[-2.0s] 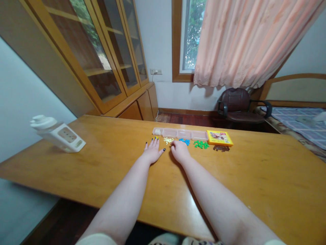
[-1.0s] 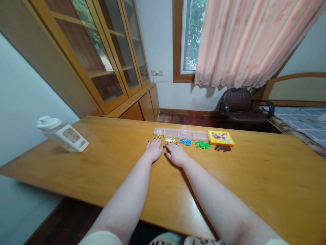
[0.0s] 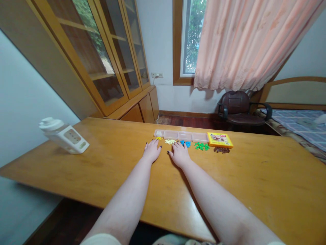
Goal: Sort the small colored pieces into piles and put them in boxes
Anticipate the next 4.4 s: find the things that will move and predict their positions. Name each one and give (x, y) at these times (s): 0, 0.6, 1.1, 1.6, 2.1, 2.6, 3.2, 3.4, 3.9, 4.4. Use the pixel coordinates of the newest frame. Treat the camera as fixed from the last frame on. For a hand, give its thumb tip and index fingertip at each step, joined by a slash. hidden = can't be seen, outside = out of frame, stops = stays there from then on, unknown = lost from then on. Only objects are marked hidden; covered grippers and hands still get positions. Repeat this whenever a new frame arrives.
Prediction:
small clear plastic box with white label: (159, 133) (159, 133) (159, 133) (159, 133) (159, 133) (159, 133) (158, 131) (148, 133) (187, 157) (193, 156)
left hand: (160, 146)/(159, 140) (159, 146)/(160, 141) (159, 145)/(160, 140) (163, 148)/(167, 145) (177, 162)/(181, 158) (186, 178)/(190, 172) (157, 136)/(160, 130) (149, 140)/(150, 133) (186, 171)/(189, 157) (188, 160)/(193, 152)
right hand: (169, 150)/(172, 147) (171, 150)/(177, 148) (173, 151)/(182, 149) (171, 153)/(174, 153) (185, 167)/(185, 168) (200, 180)/(200, 184) (200, 181)/(200, 186) (200, 181)/(200, 186) (201, 161)/(201, 164) (195, 162)/(195, 150)

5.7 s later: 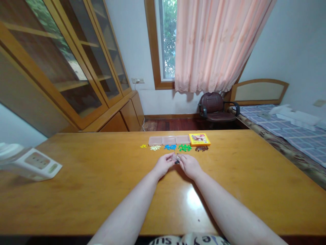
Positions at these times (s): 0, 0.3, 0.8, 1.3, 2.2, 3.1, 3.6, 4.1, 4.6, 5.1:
left hand: (179, 163)/(177, 153) (177, 169)/(175, 149) (175, 168)/(177, 156) (172, 164)/(170, 154) (150, 152)/(148, 145) (179, 196)/(178, 173) (142, 150)/(141, 146) (163, 174)/(161, 161) (166, 172)/(168, 165) (169, 164)/(172, 164)
right hand: (180, 160)/(177, 157) (185, 153)/(182, 153) (185, 154)/(183, 151) (179, 162)/(178, 154) (179, 161)/(178, 154) (179, 161)/(177, 154) (181, 159)/(179, 153) (181, 159)/(180, 152) (182, 159)/(180, 158) (179, 165)/(178, 165)

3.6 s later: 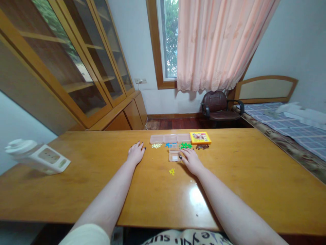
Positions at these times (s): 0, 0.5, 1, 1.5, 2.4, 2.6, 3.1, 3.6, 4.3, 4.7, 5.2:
left hand: (144, 147)/(143, 143) (164, 171)/(162, 158) (166, 169)/(168, 162) (169, 161)/(172, 161) (168, 167)/(167, 168) (170, 162)/(170, 163) (181, 172)/(182, 171) (190, 188)/(188, 186) (171, 158)/(173, 157) (169, 168)/(170, 168) (168, 171)/(170, 172)
right hand: (182, 156)/(180, 150) (181, 156)/(180, 150) (182, 157)/(181, 155) (179, 162)/(179, 163) (177, 169)/(177, 171) (179, 163)/(178, 165) (185, 153)/(183, 155) (184, 154)/(183, 157) (183, 156)/(181, 157) (180, 160)/(179, 161) (178, 167)/(176, 167)

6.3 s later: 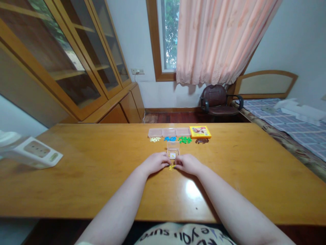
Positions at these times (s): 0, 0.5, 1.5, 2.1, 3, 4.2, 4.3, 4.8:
pile of yellow pieces: (172, 167) (171, 167) (171, 168) (175, 153) stops
left hand: (169, 165)/(172, 165) (168, 165)/(170, 166) (155, 153)/(156, 153) (148, 160)/(148, 159) (164, 152)/(165, 153) (169, 164)/(169, 165) (169, 159)/(170, 160) (172, 167)/(171, 166)
right hand: (175, 166)/(176, 165) (174, 166)/(174, 167) (173, 170)/(171, 171) (175, 161)/(175, 163) (173, 168)/(171, 167) (174, 165)/(173, 167) (174, 165)/(172, 166) (177, 164)/(174, 164)

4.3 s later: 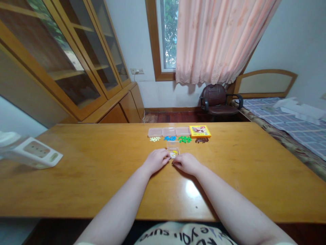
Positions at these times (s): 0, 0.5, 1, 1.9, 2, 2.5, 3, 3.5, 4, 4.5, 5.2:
small clear plastic box with white label: (173, 153) (173, 153) (173, 153) (173, 153) (173, 153) (173, 153) (173, 153) (173, 153) (172, 154) (172, 151) (140, 134)
pile of yellow pieces: (175, 152) (175, 152) (175, 152) (175, 152) (175, 152) (175, 152) (175, 152) (174, 153) hidden hidden (141, 134)
left hand: (169, 158)/(170, 159) (172, 166)/(171, 165) (172, 165)/(171, 165) (174, 162)/(176, 160) (174, 162)/(176, 161) (170, 162)/(170, 162) (168, 153)/(171, 152) (171, 157)/(166, 138) (169, 160)/(172, 156) (172, 164)/(174, 156) (142, 143)/(140, 134)
right hand: (174, 164)/(172, 165) (177, 163)/(174, 163) (177, 163)/(174, 163) (179, 162)/(178, 163) (179, 162)/(178, 163) (179, 162)/(178, 163) (178, 161)/(178, 163) (180, 153)/(180, 142) (177, 157)/(174, 154) (176, 159)/(172, 157) (176, 156)/(175, 154)

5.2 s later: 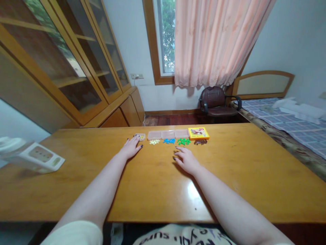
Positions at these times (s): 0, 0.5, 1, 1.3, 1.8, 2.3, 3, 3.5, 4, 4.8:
larger clear plastic box: (155, 135) (155, 134) (154, 140) (154, 148) (172, 157) (175, 158) (174, 156) (171, 157) stops
pile of cream pieces: (154, 142) (154, 142) (158, 146) (158, 155) (165, 161) (172, 168) stops
left hand: (141, 146)/(140, 137) (159, 142)/(159, 134) (159, 149)/(159, 139) (160, 159)/(159, 147) (181, 172)/(178, 158) (170, 159)/(170, 148) (171, 163)/(167, 145) (174, 163)/(171, 150) (173, 162)/(170, 150) (170, 159)/(168, 149)
right hand: (175, 159)/(174, 156) (176, 157)/(174, 155) (176, 157)/(175, 155) (176, 157)/(174, 155) (178, 154)/(175, 152) (179, 160)/(175, 151) (176, 166)/(173, 151) (176, 164)/(172, 153) (176, 163)/(171, 155) (175, 162)/(170, 154)

